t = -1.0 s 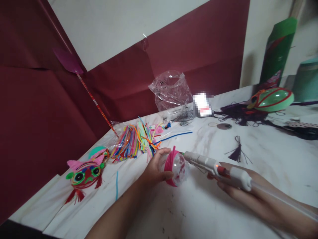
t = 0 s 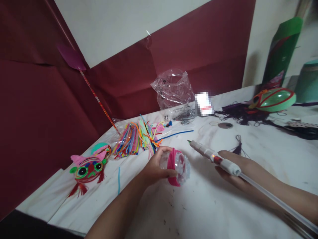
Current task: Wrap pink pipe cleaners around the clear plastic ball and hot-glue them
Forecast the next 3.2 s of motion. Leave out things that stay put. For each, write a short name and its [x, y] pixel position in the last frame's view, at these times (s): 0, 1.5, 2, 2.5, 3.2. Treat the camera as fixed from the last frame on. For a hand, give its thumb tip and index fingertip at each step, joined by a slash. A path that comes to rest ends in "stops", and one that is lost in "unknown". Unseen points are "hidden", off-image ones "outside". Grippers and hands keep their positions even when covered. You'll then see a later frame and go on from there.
white hot glue gun: [217, 159] [225, 180] [225, 179] [225, 178] [226, 171]
left hand: [178, 175]/[172, 152] [180, 185]/[176, 153] [181, 186]/[176, 153] [182, 187]/[177, 153] [181, 190]/[178, 155]
right hand: [219, 168]/[223, 171] [227, 184]/[232, 194] unknown

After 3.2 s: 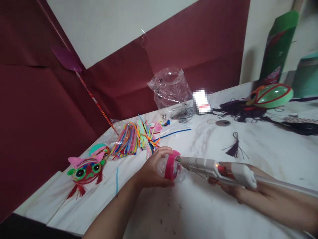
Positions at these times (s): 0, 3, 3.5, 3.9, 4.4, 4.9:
white hot glue gun: [220, 170] [222, 193] [222, 194] stops
right hand: [226, 182]/[228, 193] [225, 204]/[223, 207] unknown

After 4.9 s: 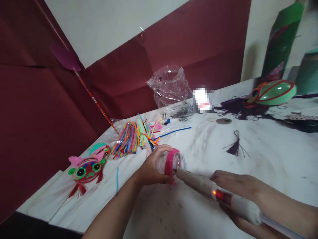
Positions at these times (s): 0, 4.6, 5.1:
white hot glue gun: [220, 195] hidden [221, 180]

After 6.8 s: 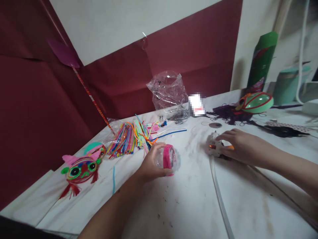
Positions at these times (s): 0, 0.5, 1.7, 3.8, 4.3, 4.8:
white hot glue gun: [216, 146] [218, 147] [218, 147] [223, 139] [224, 172] [218, 179]
left hand: [174, 175]/[166, 147] [176, 177]/[173, 150] [181, 175]/[175, 153] [171, 169]/[167, 149] [173, 172]/[169, 149] [174, 174]/[170, 150]
right hand: [220, 144]/[216, 146] [182, 165]/[178, 164] [180, 162]/[184, 165] [227, 149]/[226, 150] [226, 180]/[231, 187] [216, 180]/[219, 189]

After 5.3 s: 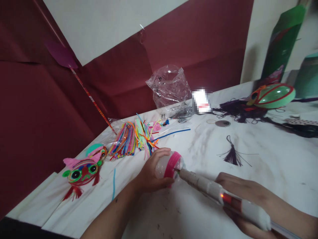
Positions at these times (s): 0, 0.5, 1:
right hand: [220, 197]/[223, 207] [221, 202]/[223, 208] [227, 205]/[230, 210]

